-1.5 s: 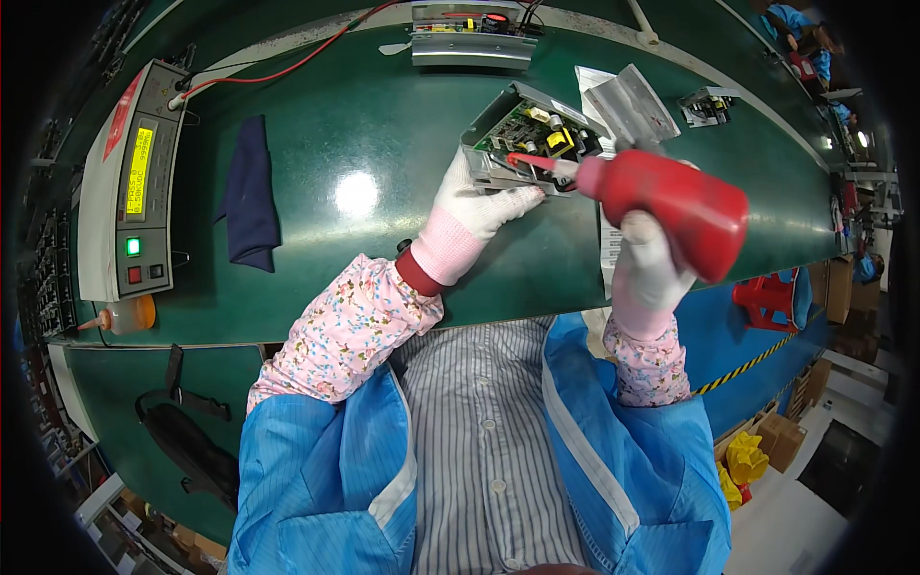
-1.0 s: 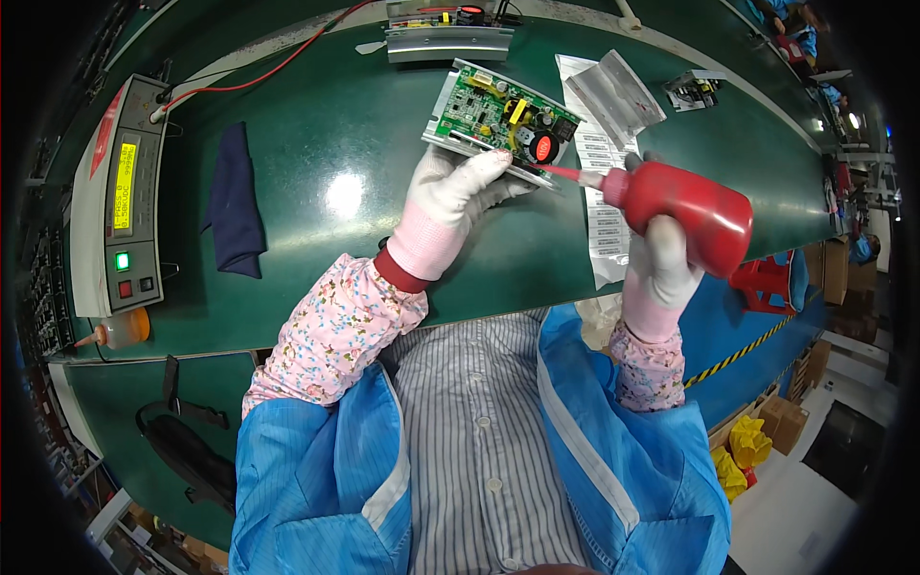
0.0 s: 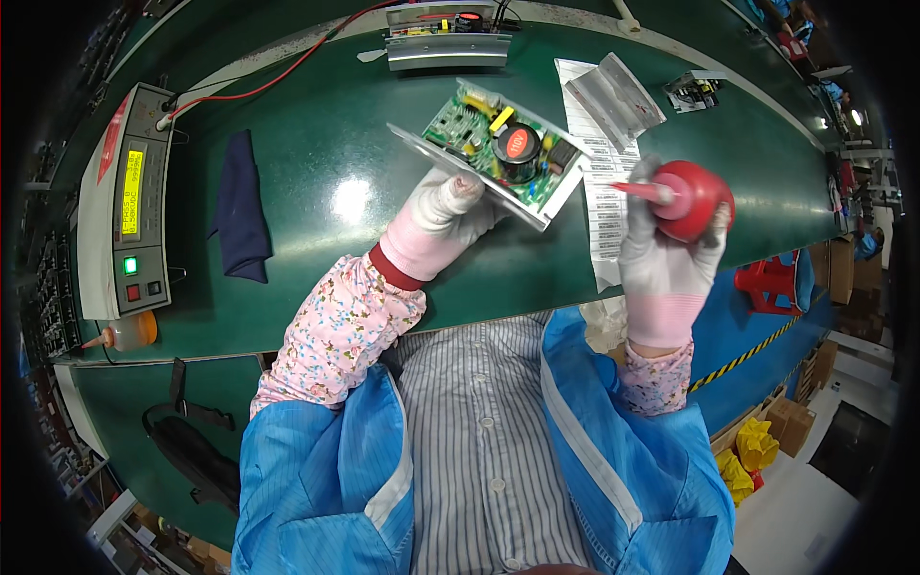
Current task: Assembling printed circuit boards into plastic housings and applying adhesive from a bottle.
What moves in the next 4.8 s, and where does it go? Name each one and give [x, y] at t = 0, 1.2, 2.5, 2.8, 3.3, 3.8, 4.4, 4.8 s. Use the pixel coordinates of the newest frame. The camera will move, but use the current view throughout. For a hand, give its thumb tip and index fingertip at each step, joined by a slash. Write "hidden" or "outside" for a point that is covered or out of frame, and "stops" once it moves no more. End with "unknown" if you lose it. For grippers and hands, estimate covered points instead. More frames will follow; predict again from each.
red glue bottle: [687, 200] [711, 256] [699, 167] [710, 163] [729, 166] [745, 237] [746, 245] [746, 245]
circuit board in metal housing: [496, 151] [502, 161] [493, 209] [501, 222] [513, 207] [507, 193] stops
circuit board in metal housing: [447, 37] [447, 37] [447, 37] [447, 37] [447, 37] [447, 37] [455, 35] [433, 5]
black test cable with plug: [500, 14] [500, 14] [500, 14] [500, 14] [500, 14] [500, 14] [497, 17] [534, 51]
left hand: [485, 188]/[507, 122] [488, 225]/[507, 154] [471, 153]/[517, 180] [485, 170]/[519, 190] [489, 156]/[526, 163] [486, 170]/[466, 148] [476, 46]/[469, 8] [440, 35]/outside
right hand: [720, 224]/[680, 162] [645, 253]/[737, 211] [672, 191]/[689, 147] [682, 184]/[699, 144] [729, 162]/[717, 148] [734, 241]/[755, 232] [489, 20]/[509, 21] [525, 67]/[532, 64]

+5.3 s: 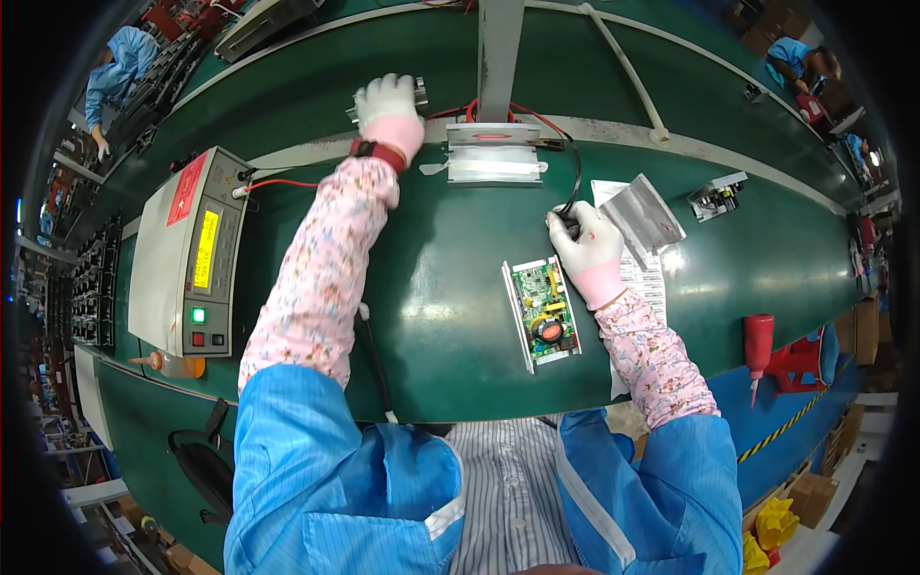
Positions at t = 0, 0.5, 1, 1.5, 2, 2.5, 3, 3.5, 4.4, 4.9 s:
circuit board in metal housing: [542, 312] [538, 294] [523, 255] [517, 255] [519, 256] [518, 228] [507, 166] [502, 161] stops
circuit board in metal housing: [388, 98] [334, 143] stops
circuit board in metal housing: [716, 197] [716, 197] [716, 197] [716, 197] [716, 197] [716, 197] [711, 205] [566, 289] [525, 283] [525, 283]
black test cable with plug: [566, 213] [576, 212] [575, 247] [565, 241] [566, 243] [557, 203] [548, 141] stops
left hand: [411, 109]/[411, 88] [520, 325]/[528, 306] [534, 288]/[531, 277] [533, 287]/[530, 275] [531, 286]/[528, 275] [516, 243]/[519, 228] [499, 180]/[502, 156] [438, 252]/[430, 221] [257, 293]/[217, 294] [630, 364]/[626, 371]
right hand: [556, 220]/[561, 217] [567, 219]/[571, 221] [572, 250]/[574, 251] [563, 244]/[576, 247] [564, 248]/[577, 253] [636, 224]/[632, 213] [729, 197]/[729, 173] [595, 272]/[582, 229] [643, 353]/[657, 329] [634, 378]/[647, 364]

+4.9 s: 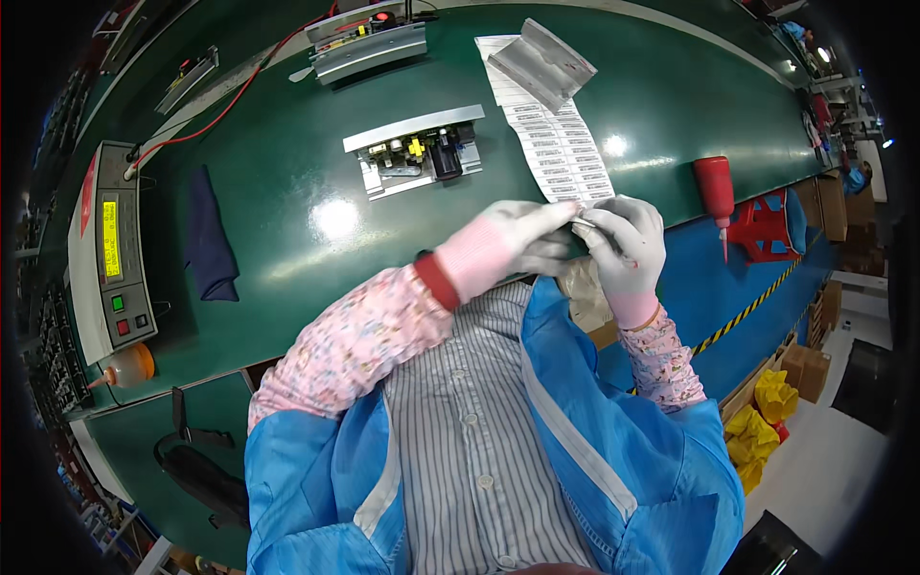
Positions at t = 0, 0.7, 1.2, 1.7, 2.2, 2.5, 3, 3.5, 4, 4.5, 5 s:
red glue bottle: [714, 188] [714, 188] [714, 188] [714, 188] [714, 188] [714, 188] [714, 188] [714, 188] [708, 177] [598, 141] [543, 157]
circuit board in metal housing: [417, 151] [417, 151] [426, 150] [429, 153] [429, 154] [396, 163] [411, 154] [413, 136] [402, 126] [428, 121] [437, 118]
small barcode sticker: [581, 213] [578, 208] [457, 127] [412, 129] [422, 126] hidden hidden hidden hidden [417, 78] [441, 80]
left hand: [562, 212]/[564, 226] [566, 168]/[579, 198] [372, 121]/[366, 103] [380, 133]/[386, 124] [392, 139]/[389, 126] [379, 144]/[377, 132] [362, 134]/[352, 111] [403, 173]/[402, 135] [399, 166]/[398, 132] [428, 172]/[416, 139] [431, 173]/[416, 129]
right hand: [576, 233]/[586, 214] [596, 215]/[602, 198] [497, 116]/[498, 116] [433, 111]/[439, 118] [452, 120]/[460, 97] [437, 162]/[418, 122] [446, 147]/[446, 111] [532, 131]/[545, 81] [692, 191]/[718, 190] [566, 162]/[603, 93] [476, 197]/[525, 115]

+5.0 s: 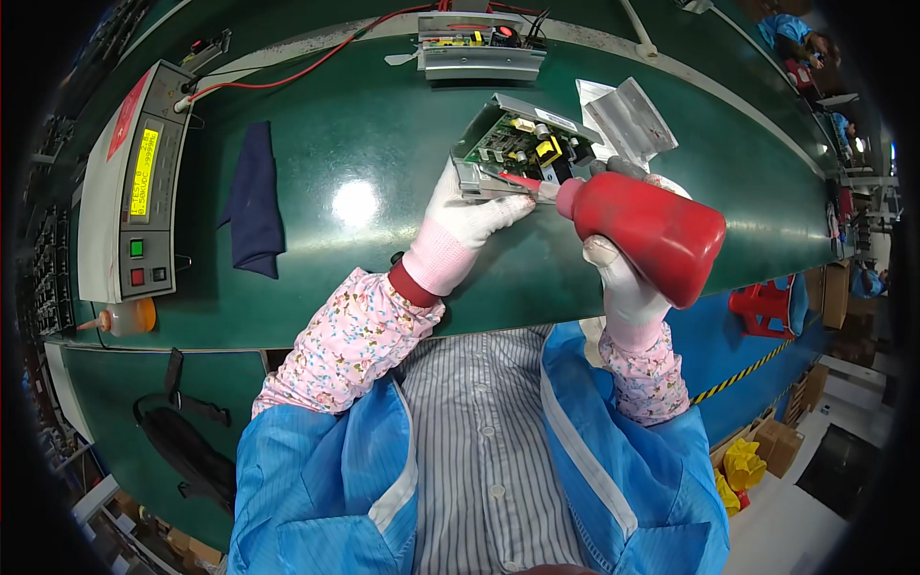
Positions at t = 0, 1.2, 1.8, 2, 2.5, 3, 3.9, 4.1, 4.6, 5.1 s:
red glue bottle: [644, 230] [675, 237] [670, 241] [681, 237] [759, 251] [719, 246] [750, 222] [722, 203] [703, 196] [712, 194]
circuit board in metal housing: [525, 148] [519, 146] [522, 147] [519, 146] [515, 183] [520, 187] [509, 205] [499, 217] [498, 222] [512, 243]
left hand: [520, 205]/[513, 156] [514, 179]/[509, 144] [515, 180]/[512, 144] [509, 181]/[508, 142] [518, 250]/[513, 123] [533, 259]/[516, 121] [476, 181]/[536, 167] [468, 151]/[543, 189] [484, 154]/[537, 188] [509, 187]/[528, 208]
right hand: [567, 244]/[637, 187] [634, 249]/[684, 212] [628, 251]/[676, 217] [649, 246]/[680, 207] [774, 278]/[749, 208] [675, 249]/[726, 211] [731, 221]/[735, 192] [715, 216]/[715, 177] [671, 222]/[688, 180] [680, 211]/[697, 177]

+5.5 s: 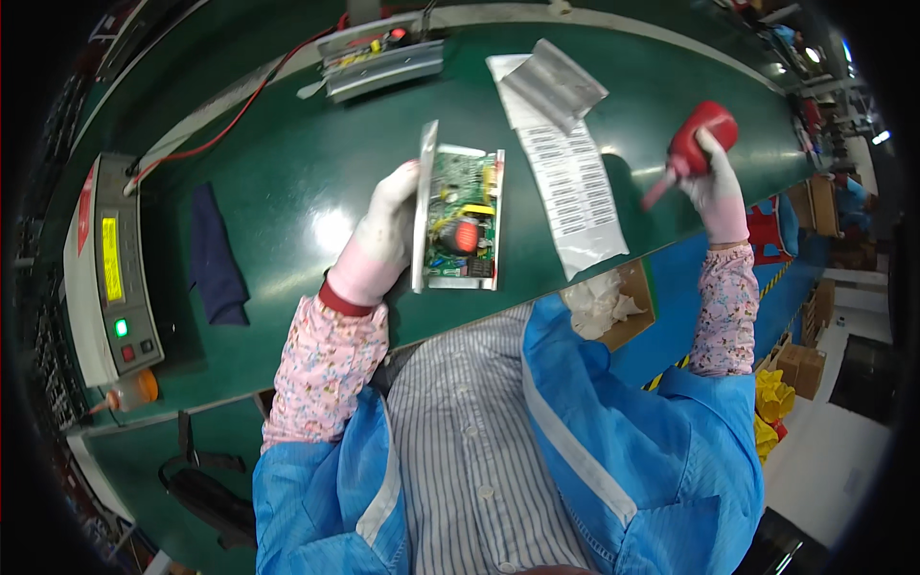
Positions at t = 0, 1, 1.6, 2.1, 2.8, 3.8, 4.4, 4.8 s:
red glue bottle: [700, 141] [707, 199] stops
circuit board in metal housing: [381, 60] [386, 47] [273, 10] [188, 75] stops
circuit board in metal housing: [460, 213] [452, 200] [452, 200] [452, 200] [396, 168] [401, 148] [397, 154] [384, 66]
black test cable with plug: [427, 20] [430, 24] [467, 91] [473, 97] [476, 95] [450, 112] [445, 118] [422, 22]
left hand: [423, 170]/[466, 175] [416, 58]/[402, 32] [294, 33]/[267, 16] [355, 80]/[356, 60] [416, 177]/[410, 175] [429, 177]/[416, 168] [414, 174]/[407, 165] [387, 78]/[385, 67]
right hand: [698, 147]/[683, 136] [428, 34]/[438, 32] [456, 102]/[460, 97] [461, 103]/[460, 94] [467, 102]/[470, 94] [453, 126]/[463, 126] [450, 128]/[458, 125] [478, 128]/[472, 112]

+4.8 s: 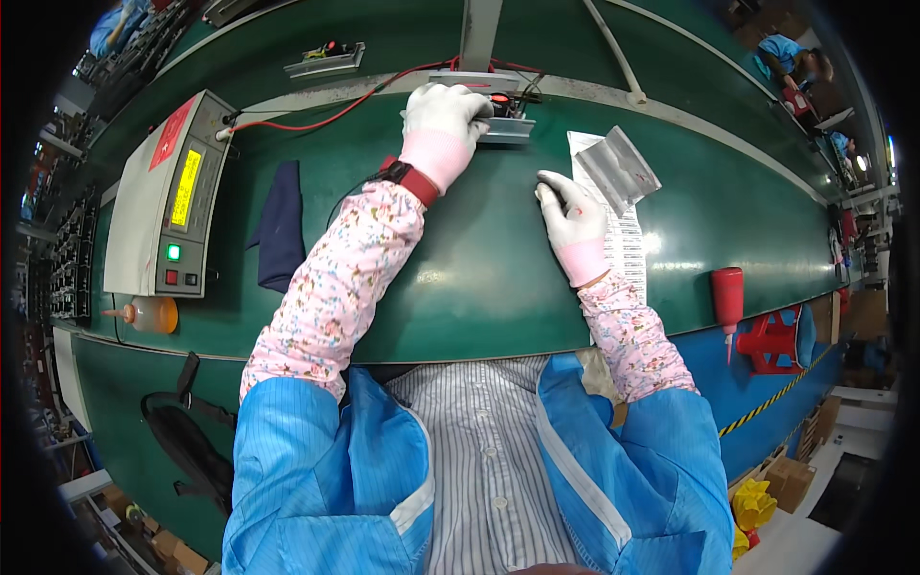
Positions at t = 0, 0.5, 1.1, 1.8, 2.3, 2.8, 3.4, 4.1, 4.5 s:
small barcode sticker: hidden hidden hidden hidden hidden [614, 296] [633, 287] [666, 281] [667, 276]
left hand: [482, 126]/[483, 116] [344, 145]/[329, 105] [177, 259]/[150, 251] [403, 199]/[395, 171] [584, 241]/[585, 234] [615, 276]/[620, 293] [613, 271]/[624, 272] [603, 325]/[606, 350] [612, 278]/[626, 292]
right hand: [546, 191]/[544, 176] [540, 198]/[537, 183] [543, 199]/[540, 183] [547, 205]/[547, 185] [597, 317]/[612, 300] [621, 306]/[633, 291] [641, 300]/[646, 283] [674, 294]/[680, 287] [673, 294]/[680, 288]

